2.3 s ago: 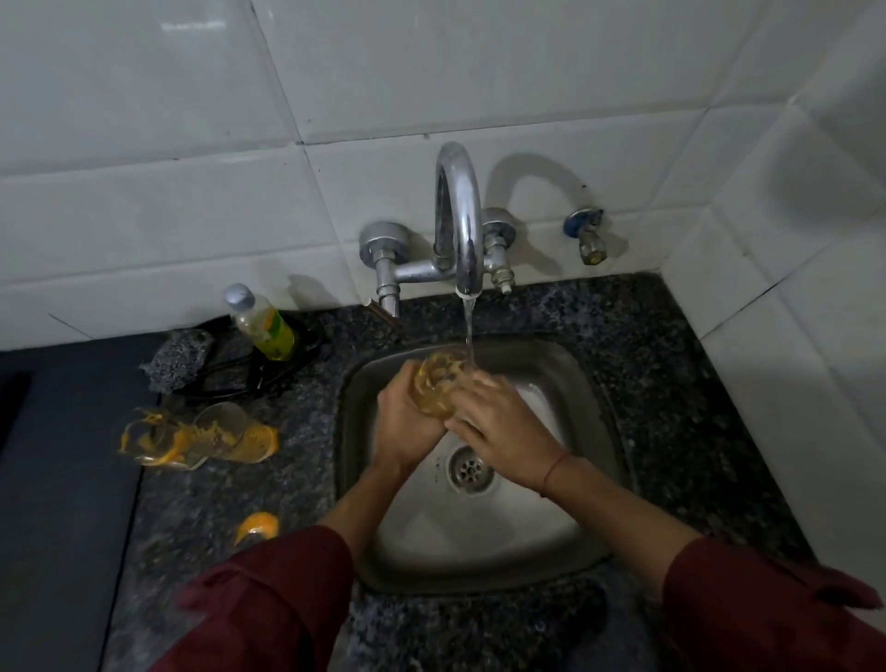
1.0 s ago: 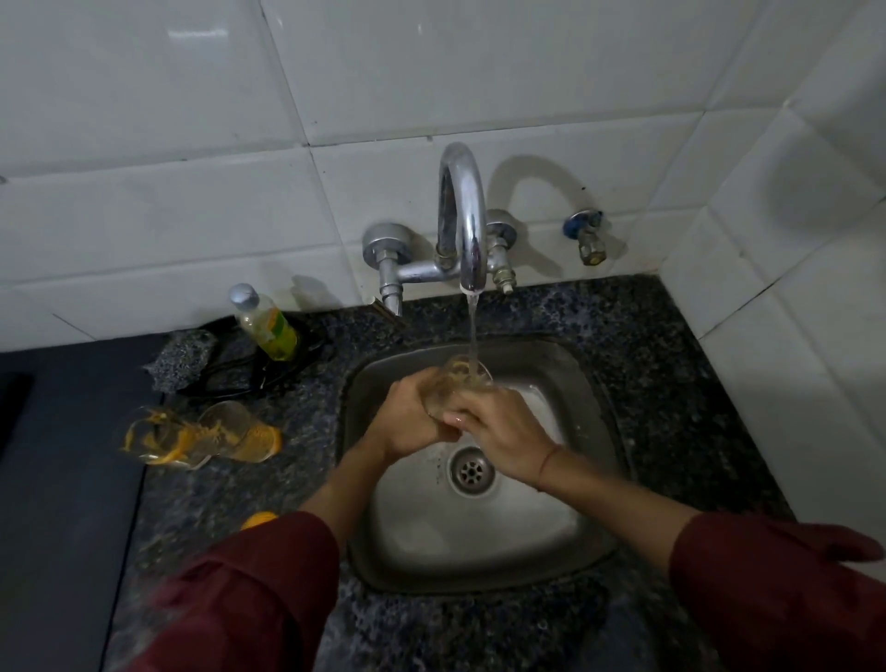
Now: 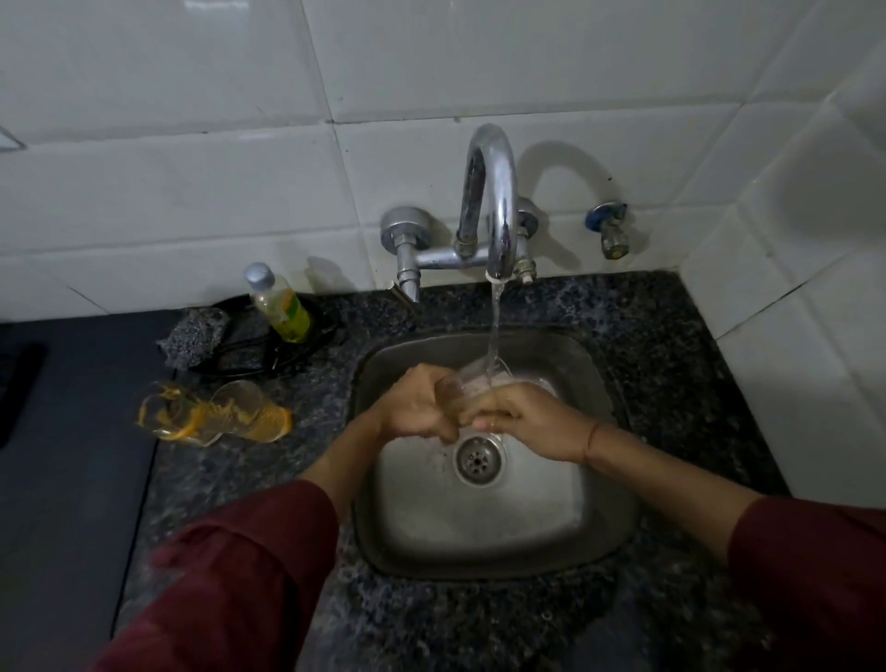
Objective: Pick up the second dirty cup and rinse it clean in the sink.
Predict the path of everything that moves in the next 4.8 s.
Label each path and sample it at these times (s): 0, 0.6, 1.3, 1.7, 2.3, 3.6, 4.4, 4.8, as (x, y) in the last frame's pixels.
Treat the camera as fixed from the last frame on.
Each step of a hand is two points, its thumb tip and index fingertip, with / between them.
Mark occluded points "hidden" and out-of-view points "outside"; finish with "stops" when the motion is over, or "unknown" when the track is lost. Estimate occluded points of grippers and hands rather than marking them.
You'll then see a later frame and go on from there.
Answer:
clear ribbed drinking glass: (473, 387) (476, 366) (485, 381) (484, 392) (505, 414) (482, 404) (473, 394) (472, 385)
left hand: (453, 443)/(464, 411) (472, 403)/(456, 383) (474, 434)/(479, 400) (460, 358)/(476, 374) (477, 353)/(498, 377) (466, 383)/(474, 390) (452, 383)/(461, 394) (454, 374)/(465, 388)
right hand: (471, 425)/(463, 423) (455, 383)/(448, 385) (466, 389)/(492, 361) (500, 363)/(494, 371) (505, 404)/(494, 411) (487, 430)/(470, 420) (480, 421)/(480, 421) (470, 414)/(463, 410)

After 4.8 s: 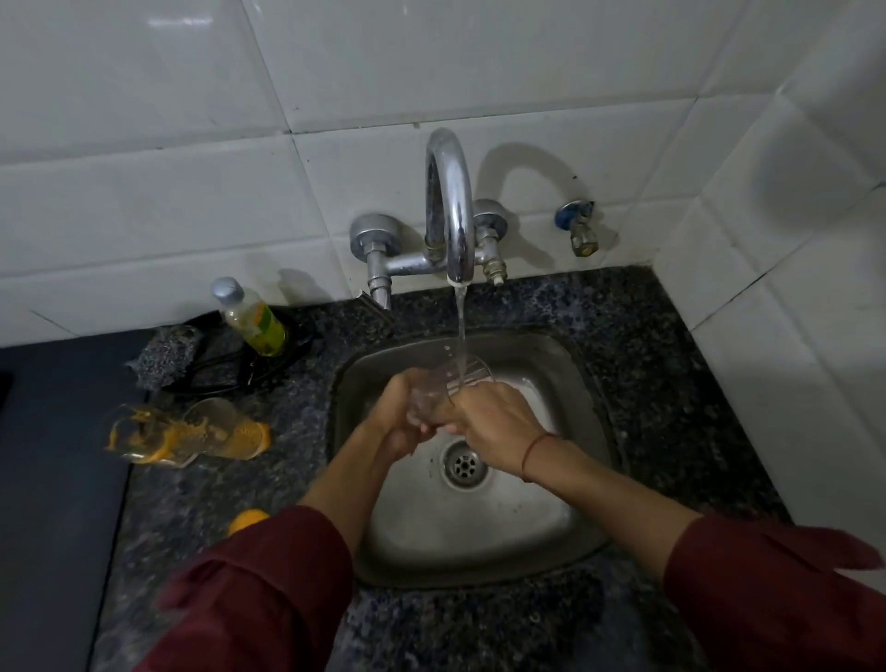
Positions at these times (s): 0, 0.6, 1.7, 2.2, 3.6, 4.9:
clear ribbed drinking glass: (448, 389) (438, 393) (444, 399) (443, 398) (463, 421) (457, 408)
left hand: (431, 379)/(442, 393) (410, 384)/(425, 398) (414, 389)/(434, 399) (399, 392)/(411, 400) (469, 376)/(470, 362) (441, 366)/(451, 365)
right hand: (447, 418)/(440, 415) (444, 427)/(422, 427) (446, 441)/(429, 433) (458, 385)/(489, 367) (447, 460)/(455, 425) (450, 449)/(456, 427)

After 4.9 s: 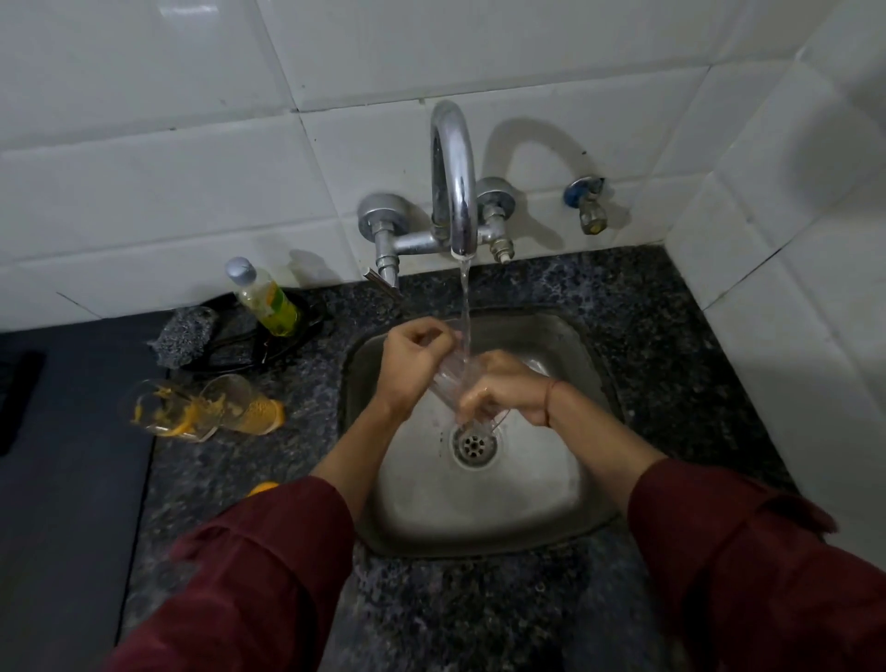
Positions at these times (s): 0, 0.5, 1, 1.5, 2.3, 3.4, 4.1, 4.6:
left hand: (448, 343)/(458, 342) (427, 379)/(459, 367) (422, 374)/(439, 386) (435, 389)/(458, 396) (440, 398)/(456, 406) (451, 349)/(464, 356) (451, 390)/(479, 394) (431, 362)/(445, 385)
right hand: (457, 424)/(462, 403) (440, 379)/(473, 340) (462, 351)/(455, 376) (441, 376)/(462, 395) (439, 394)/(445, 377) (490, 341)/(467, 360) (437, 412)/(458, 352) (466, 421)/(442, 394)

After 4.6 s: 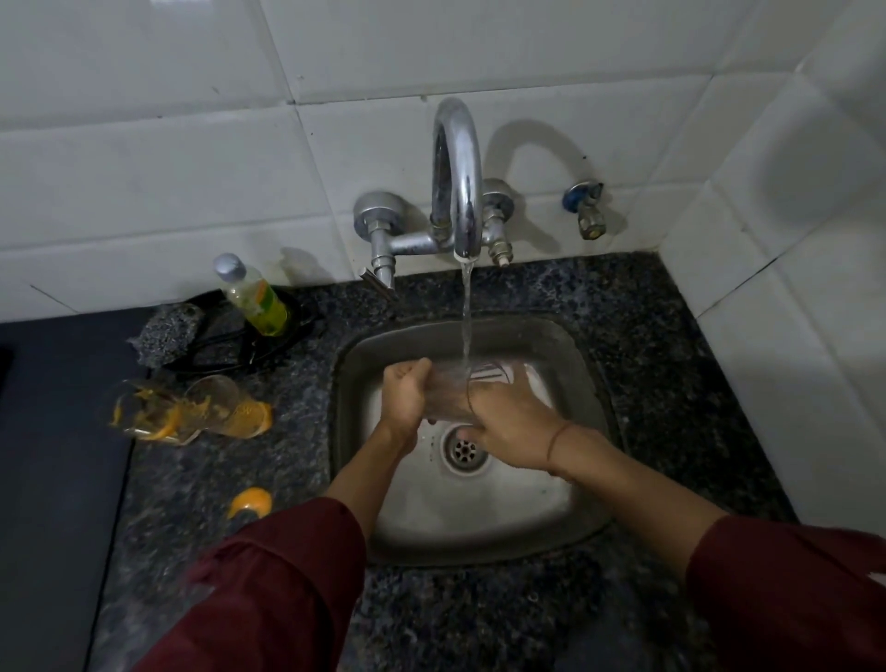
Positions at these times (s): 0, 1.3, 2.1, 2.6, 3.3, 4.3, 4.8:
clear ribbed drinking glass: (464, 392) (447, 375) (452, 395) (449, 408) (461, 428) (478, 352) (478, 375)
left hand: (425, 365)/(438, 389) (422, 381)/(447, 386) (400, 280)/(391, 281) (380, 267)/(387, 287) (432, 335)/(452, 349) (437, 373)/(465, 369) (425, 361)/(444, 368)
right hand: (461, 427)/(436, 398) (433, 399)/(433, 381) (471, 366)/(452, 378) (428, 423)/(453, 363) (437, 426)/(454, 368) (454, 369)/(484, 316) (442, 364)/(477, 308)

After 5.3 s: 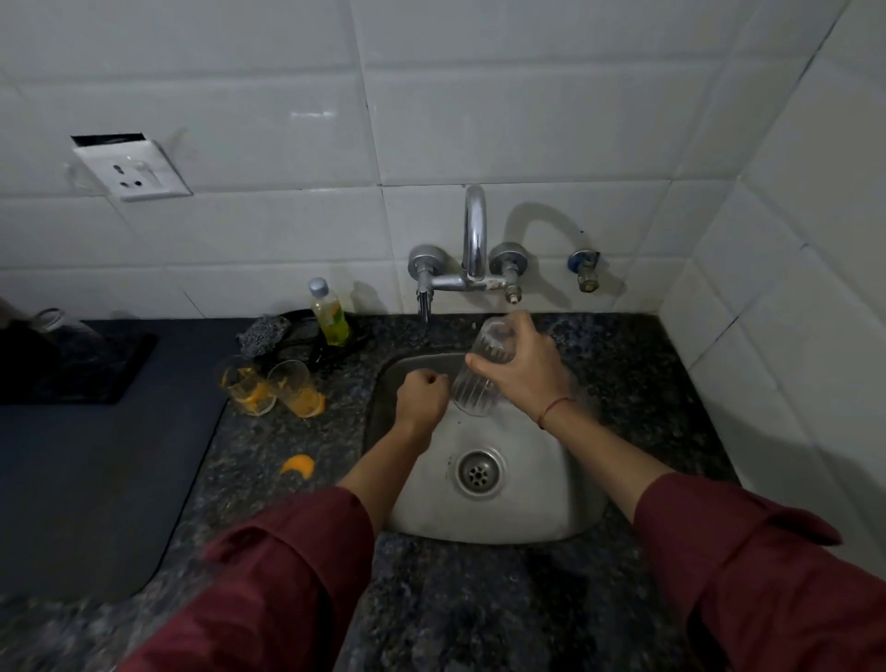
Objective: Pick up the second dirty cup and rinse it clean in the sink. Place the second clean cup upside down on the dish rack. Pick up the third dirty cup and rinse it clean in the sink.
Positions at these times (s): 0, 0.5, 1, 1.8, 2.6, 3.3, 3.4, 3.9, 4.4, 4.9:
clear ribbed drinking glass: (483, 367) (423, 393) (118, 358) (50, 361) (64, 359) (55, 359) stops
clear diamond-textured drinking glass: (296, 389) (296, 389) (296, 389) (296, 389) (296, 389) (296, 389) (296, 389) (301, 388) (333, 388) (455, 391)
left hand: (441, 383)/(448, 394) (352, 372)/(359, 375) (13, 411)/(17, 411) (29, 420)/(23, 419) (71, 423)/(56, 413) (175, 428)/(177, 417) (206, 449)/(206, 438) (248, 458)/(246, 444) (281, 437)/(284, 431) (425, 307)/(414, 315)
right hand: (467, 355)/(496, 325) (407, 366)/(426, 380) (38, 335)/(87, 327) outside/(1, 342) (3, 375)/(21, 334) (166, 331)/(173, 334) (230, 343)/(233, 347) (257, 414)/(307, 367) (298, 395)/(331, 371) (428, 394)/(459, 367)

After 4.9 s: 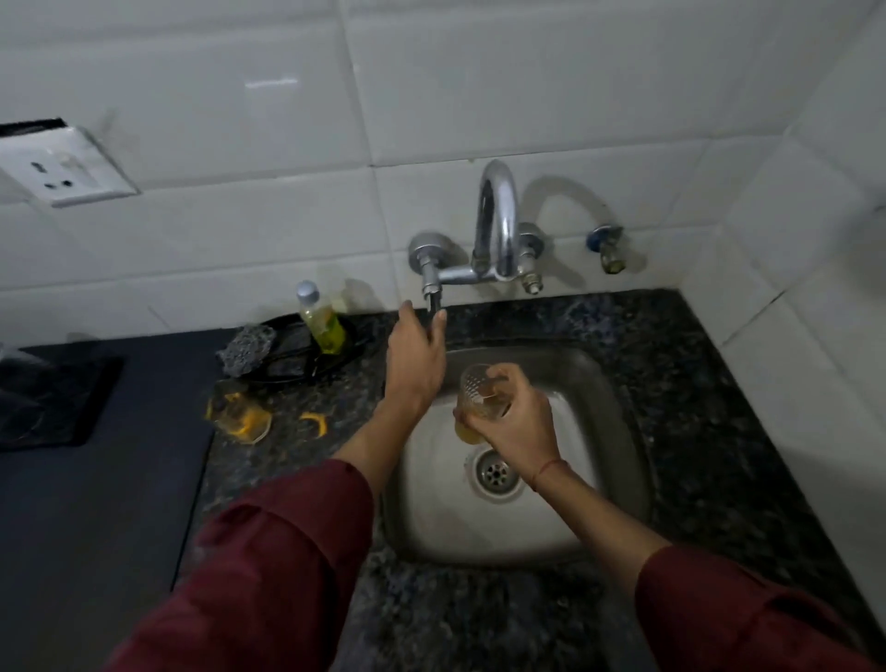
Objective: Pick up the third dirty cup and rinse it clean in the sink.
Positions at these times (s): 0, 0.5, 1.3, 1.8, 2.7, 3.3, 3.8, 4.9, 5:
clear diamond-textured drinking glass: (479, 402) (488, 381) (496, 376) (493, 380) (488, 387) (492, 385) (498, 380) (494, 383) (492, 386)
left hand: (438, 311)/(425, 320) (424, 290)/(437, 312) (467, 355)/(494, 368) (466, 369)/(476, 381) (474, 377)/(493, 387) (474, 377)/(486, 386) (478, 363)/(490, 376) (470, 362)/(487, 374) (468, 374)/(483, 389)
right hand: (453, 413)/(484, 377) (462, 393)/(491, 359) (469, 393)/(504, 347) (485, 410)/(483, 411) (487, 404)/(486, 392) (484, 409)/(484, 412) (488, 401)/(477, 410) (481, 407)/(464, 399) (480, 417)/(461, 412)

